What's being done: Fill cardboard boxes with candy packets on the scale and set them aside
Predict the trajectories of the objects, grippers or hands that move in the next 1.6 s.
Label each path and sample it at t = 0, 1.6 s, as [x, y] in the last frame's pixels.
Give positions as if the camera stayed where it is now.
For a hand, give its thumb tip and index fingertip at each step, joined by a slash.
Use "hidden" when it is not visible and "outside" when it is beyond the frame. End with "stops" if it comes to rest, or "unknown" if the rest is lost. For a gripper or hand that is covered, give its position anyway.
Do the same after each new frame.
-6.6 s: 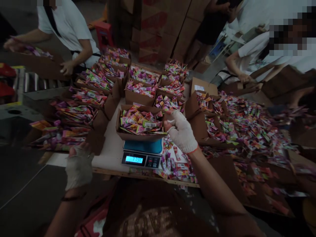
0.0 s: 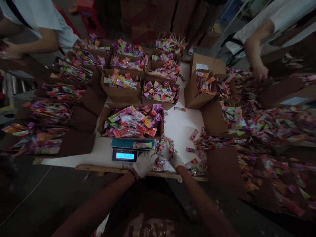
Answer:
left hand: [152, 158]/[155, 159] [104, 145]/[104, 138]

